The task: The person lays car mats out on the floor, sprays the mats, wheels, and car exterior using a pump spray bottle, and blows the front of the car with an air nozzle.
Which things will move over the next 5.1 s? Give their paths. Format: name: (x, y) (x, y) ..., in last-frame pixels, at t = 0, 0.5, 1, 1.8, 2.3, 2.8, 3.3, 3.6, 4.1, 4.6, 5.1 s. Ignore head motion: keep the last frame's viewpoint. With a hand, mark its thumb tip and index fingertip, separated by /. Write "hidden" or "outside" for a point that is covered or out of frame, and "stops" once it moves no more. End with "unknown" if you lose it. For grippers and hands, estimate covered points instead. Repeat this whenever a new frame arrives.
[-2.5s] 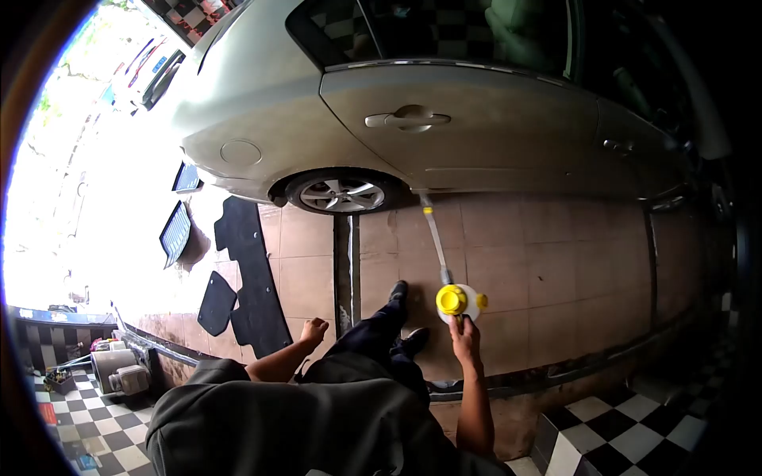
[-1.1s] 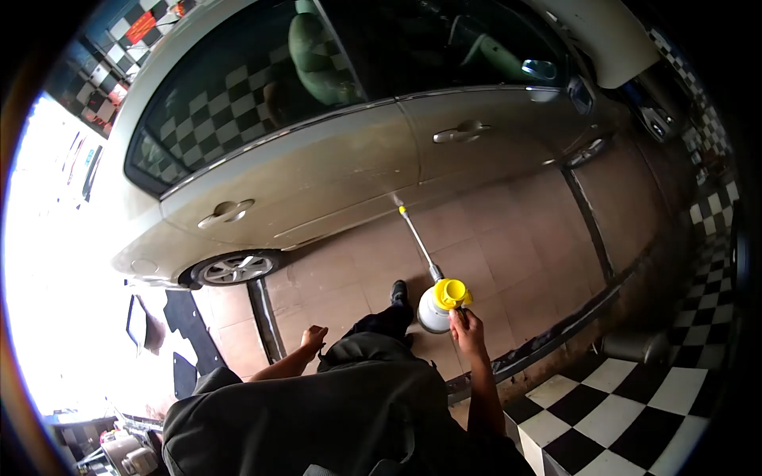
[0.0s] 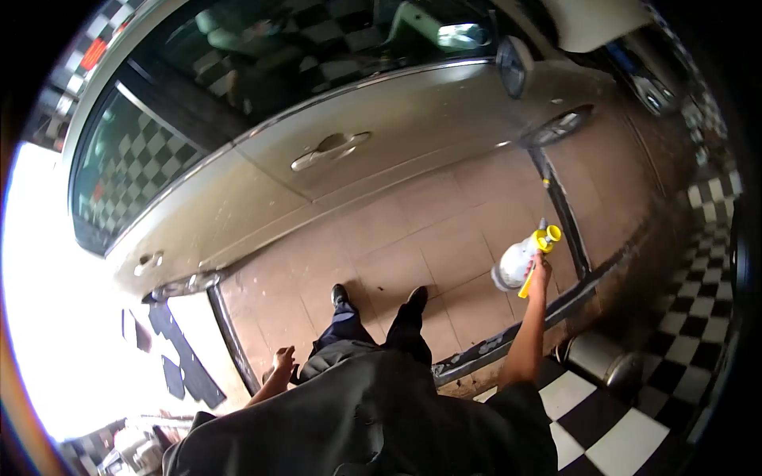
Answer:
white pump spray bottle with yellow top and wand: (526, 255) (426, 289) (297, 355) (405, 308) (265, 318) (303, 306) (476, 229) (515, 219) (429, 246) (325, 296) (434, 264)
left hand: (292, 345)/(292, 347) (312, 380)/(314, 382) (295, 407)/(297, 408) (312, 424)/(316, 424) (327, 416)/(331, 418) (349, 397)/(353, 399) (384, 381)/(378, 393) (394, 377)/(379, 390) (377, 389)/(373, 397) (358, 395)/(361, 398) (355, 393)/(358, 397)
right hand: (539, 251)/(531, 260) (430, 286)/(434, 296) (311, 357)/(318, 360) (406, 288)/(404, 299) (268, 314)/(272, 318) (312, 310)/(314, 314) (480, 235)/(479, 240) (517, 216)/(516, 220) (432, 245)/(433, 247) (334, 298)/(338, 300) (435, 262)/(435, 265)

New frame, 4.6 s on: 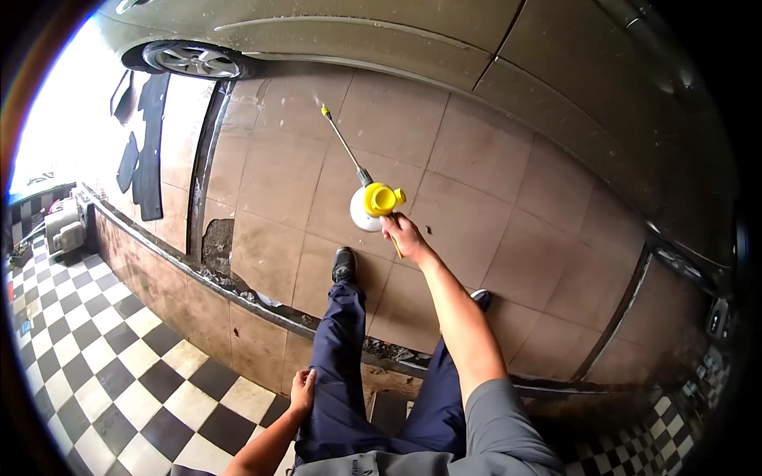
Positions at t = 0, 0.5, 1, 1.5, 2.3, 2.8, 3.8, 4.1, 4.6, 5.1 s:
white pump spray bottle with yellow top and wand: (374, 205) (540, 289) (415, 223) (342, 226) (647, 396) (669, 410) (685, 401) (692, 395) (685, 383) (683, 403)
left hand: (313, 371)/(312, 371) (310, 369)/(309, 370) (279, 361)/(285, 364) (286, 382)/(286, 384) (549, 392)/(533, 395) (651, 370)/(644, 368) (641, 394)/(635, 394) (667, 371)/(662, 369) (686, 379)/(684, 375) (688, 404)/(689, 402)
right hand: (387, 220)/(389, 227) (544, 290)/(539, 291) (421, 227)/(420, 226) (351, 244)/(353, 254) (647, 398)/(639, 398) (668, 420)/(663, 420) (686, 407)/(681, 409) (693, 402)/(688, 402) (687, 383)/(682, 387) (678, 406)/(676, 405)

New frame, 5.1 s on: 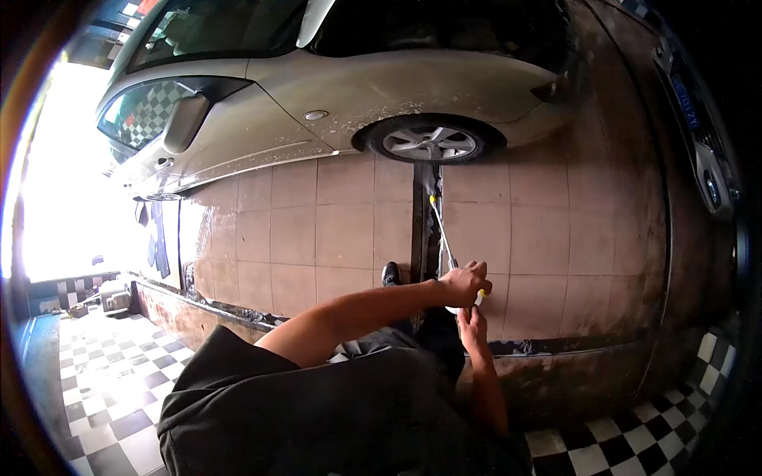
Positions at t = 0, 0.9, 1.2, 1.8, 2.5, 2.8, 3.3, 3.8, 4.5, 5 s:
white pump spray bottle with yellow top and wand: (466, 297) (426, 282) (452, 246) (449, 234) (436, 227) (415, 223) (443, 216) (440, 218) (430, 225) (426, 220)
left hand: (474, 292)/(485, 291) (426, 267)/(427, 255) (386, 275)/(382, 266) (381, 309)/(378, 304) (380, 304)/(376, 301) stops
right hand: (460, 308)/(466, 309) (430, 294)/(436, 302) (454, 261)/(454, 267) (448, 238)/(450, 245) (432, 230)/(431, 239) (419, 232)/(421, 237) (445, 225)/(443, 230) (440, 221)/(443, 227) (427, 228)/(427, 236) (436, 238)/(433, 242)

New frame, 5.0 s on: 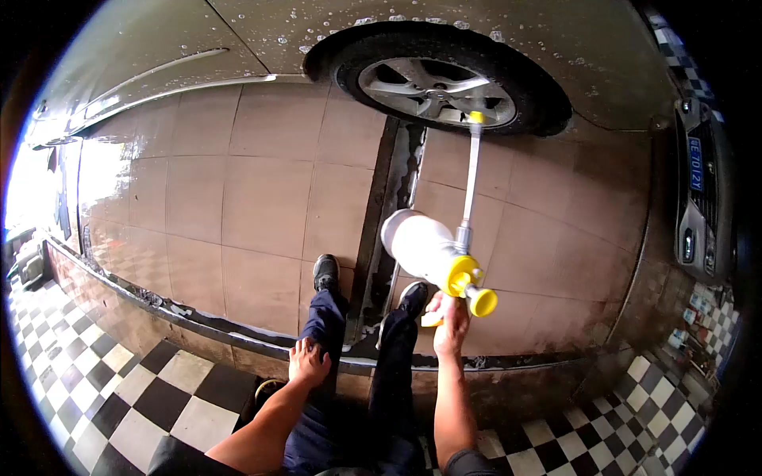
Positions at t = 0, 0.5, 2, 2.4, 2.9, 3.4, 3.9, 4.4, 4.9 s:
white pump spray bottle with yellow top and wand: (433, 253) (464, 252) (584, 381) (603, 350) (660, 278) (690, 236) (693, 198) (692, 158) (701, 114)
left hand: (327, 356)/(318, 348) (321, 360)/(313, 351) (323, 417)/(316, 418) (416, 415)/(408, 412) (585, 357)/(575, 360) (666, 293)/(659, 295) (681, 268)/(674, 272) (709, 181)/(703, 182) (709, 179)/(706, 183)
right hand: (451, 298)/(440, 300) (465, 255)/(461, 264) (590, 383)/(573, 392) (609, 345)/(597, 350) (662, 278)/(654, 285) (694, 237)/(685, 240) (698, 201)/(689, 203) (694, 161)/(689, 164) (703, 116)/(702, 122)

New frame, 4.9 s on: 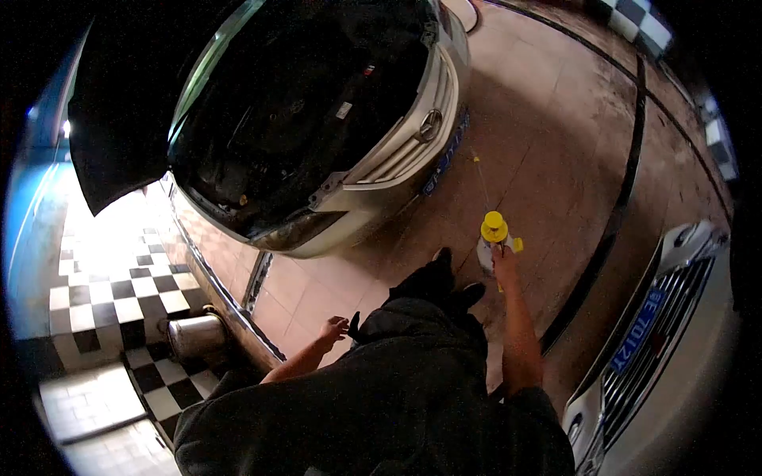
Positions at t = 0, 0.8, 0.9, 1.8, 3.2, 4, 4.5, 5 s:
white pump spray bottle with yellow top and wand: (495, 240) (539, 131) (543, 112) (555, 60) outside outside outside outside
left hand: (346, 318)/(347, 321) (426, 196)/(427, 199) (427, 203)/(428, 206) (507, 122)/(509, 133) (514, 20)/(517, 27) outside outside outside
right hand: (494, 245)/(493, 256) (545, 132)/(551, 141) (552, 107)/(557, 119) (554, 59)/(560, 66) outside/(517, 1) outside outside outside

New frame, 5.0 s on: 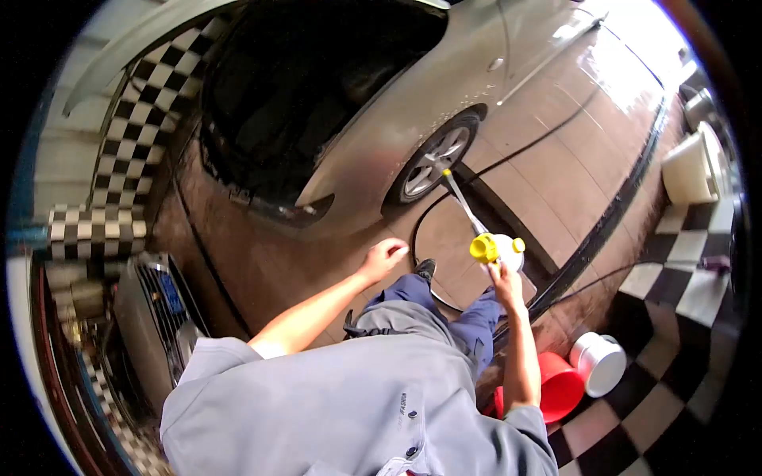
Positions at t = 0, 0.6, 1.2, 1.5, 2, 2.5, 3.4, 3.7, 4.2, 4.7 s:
white pump spray bottle with yellow top and wand: (498, 251) (553, 269) (533, 223) (528, 203) (512, 214) (506, 221) (511, 200) (496, 210) (510, 203) (484, 221)
left hand: (406, 251)/(405, 250) (548, 266)/(549, 266) (540, 222)/(529, 200) (486, 272)/(477, 260) (487, 284)/(479, 273) (487, 285)/(480, 276) unknown
right hand: (491, 266)/(497, 265) (544, 286)/(548, 288) (534, 246)/(536, 247) (532, 214)/(533, 217) (517, 224)/(521, 225) (502, 228)/(506, 232) (507, 208)/(511, 211) (503, 220)/(507, 221) (509, 209)/(511, 213) (488, 229)/(492, 230)

